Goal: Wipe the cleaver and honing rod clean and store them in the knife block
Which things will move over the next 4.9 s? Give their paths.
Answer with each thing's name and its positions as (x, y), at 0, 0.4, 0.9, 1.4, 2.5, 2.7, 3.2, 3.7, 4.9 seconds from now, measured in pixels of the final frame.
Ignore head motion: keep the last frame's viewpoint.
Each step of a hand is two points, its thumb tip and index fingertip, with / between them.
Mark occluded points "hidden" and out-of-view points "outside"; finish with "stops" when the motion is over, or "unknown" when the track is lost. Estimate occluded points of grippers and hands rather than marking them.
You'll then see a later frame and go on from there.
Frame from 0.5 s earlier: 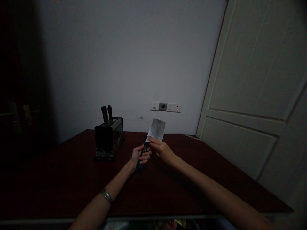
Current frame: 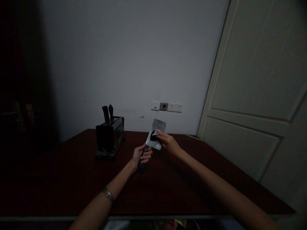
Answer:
black and white wiping cloth: (155, 135) (158, 133) (155, 131) (153, 136) (161, 126) (149, 141) (157, 135) (154, 143) (166, 123)
right hand: (160, 141)/(154, 138) (163, 139)/(157, 136) (159, 136)/(153, 133) (159, 140)/(152, 136) (163, 133)/(158, 129) (157, 144)/(150, 141) (163, 143)/(155, 140) (165, 150)/(154, 145) (171, 126)/(165, 123)

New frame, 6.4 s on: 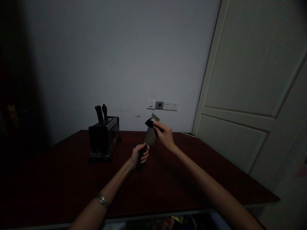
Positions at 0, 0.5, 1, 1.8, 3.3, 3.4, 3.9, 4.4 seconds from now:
black and white wiping cloth: (151, 123) (158, 132) (161, 134) (157, 116) (144, 115) (143, 116) (143, 116) (139, 124)
left hand: (146, 144)/(148, 150) (147, 145)/(148, 149) (152, 149)/(149, 150) (153, 150)/(150, 154) (152, 151)/(150, 156) stops
right hand: (155, 127)/(151, 124) (159, 128)/(159, 128) (161, 130)/(162, 129) (159, 120)/(158, 116) (148, 120)/(143, 115) (148, 120)/(142, 116) (148, 119)/(142, 116) (144, 126)/(139, 125)

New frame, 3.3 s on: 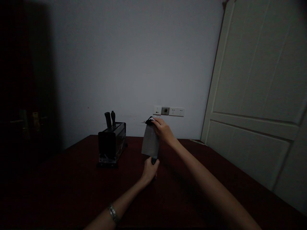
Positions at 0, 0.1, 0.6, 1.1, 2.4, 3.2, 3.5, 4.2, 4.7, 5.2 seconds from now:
black and white wiping cloth: (151, 121) (150, 122) (150, 122) (145, 130) (152, 129) (153, 128) (151, 130) (153, 131) (155, 130) (155, 135)
right hand: (154, 126)/(150, 121) (154, 126)/(149, 122) (155, 125)/(149, 122) (151, 132)/(145, 131) (156, 133)/(151, 130) (156, 134)/(152, 130) (156, 134)/(150, 131) (158, 132)/(155, 132) (160, 130)/(157, 130) unknown

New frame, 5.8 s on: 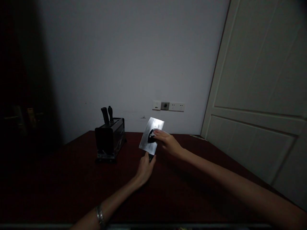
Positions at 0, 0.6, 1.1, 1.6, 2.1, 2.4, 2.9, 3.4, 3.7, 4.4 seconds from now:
black and white wiping cloth: (152, 136) (149, 142) (156, 124) (153, 124) (150, 128) (154, 121) (153, 120) (157, 122) (160, 122) (154, 120)
right hand: (159, 143)/(152, 139) (158, 145)/(150, 142) (161, 132)/(154, 129) (159, 133)/(151, 129) (157, 134)/(150, 131) (158, 129)/(151, 126) (158, 127)/(151, 124) (162, 128)/(156, 124) (165, 130)/(158, 126) (161, 123)/(155, 120)

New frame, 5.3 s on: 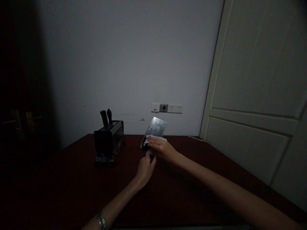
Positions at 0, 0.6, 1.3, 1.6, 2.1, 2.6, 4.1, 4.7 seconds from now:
black and white wiping cloth: (147, 142) (158, 133) (154, 144) (152, 147) (152, 146) (150, 145) (152, 151) (155, 132)
left hand: (154, 158)/(152, 155) (155, 157)/(153, 155) (153, 156)/(152, 153) (155, 157)/(154, 152) (155, 158)/(154, 154) (155, 158)/(153, 155) (156, 160)/(155, 157) (158, 156)/(155, 161)
right hand: (153, 147)/(147, 145) (164, 142)/(155, 138) (161, 152)/(153, 149) (158, 155)/(150, 152) (155, 152)/(151, 153) (151, 149)/(149, 149) (155, 155)/(153, 155) (156, 134)/(155, 134)

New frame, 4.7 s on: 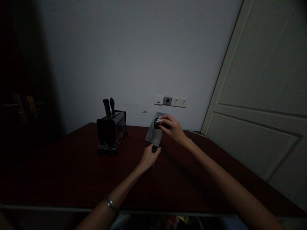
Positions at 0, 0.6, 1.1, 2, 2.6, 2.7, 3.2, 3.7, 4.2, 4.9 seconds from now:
steel cleaver with black handle: (155, 134) (156, 134) (158, 135) (162, 134) (162, 132) (162, 132) (160, 131) (161, 131) (162, 129) (166, 129)
black and white wiping cloth: (159, 123) (163, 130) (164, 130) (168, 129) (167, 122) (167, 122) (163, 122) (159, 135) (157, 138) (160, 139)
left hand: (160, 147)/(157, 152) (154, 141)/(154, 147) (157, 145)/(159, 149) (165, 154)/(159, 152) (166, 149)/(161, 150) (165, 147)/(162, 149) (158, 143)/(159, 150) (153, 140)/(159, 149) (153, 142)/(158, 150) (155, 144)/(159, 153)
right hand: (160, 126)/(159, 126) (166, 133)/(164, 132) (165, 134)/(163, 133) (166, 124)/(168, 123) (166, 122)/(166, 120) (166, 121)/(165, 119) (162, 121)/(163, 119) (159, 135)/(154, 132) (157, 141)/(154, 140) (158, 144)/(157, 144)

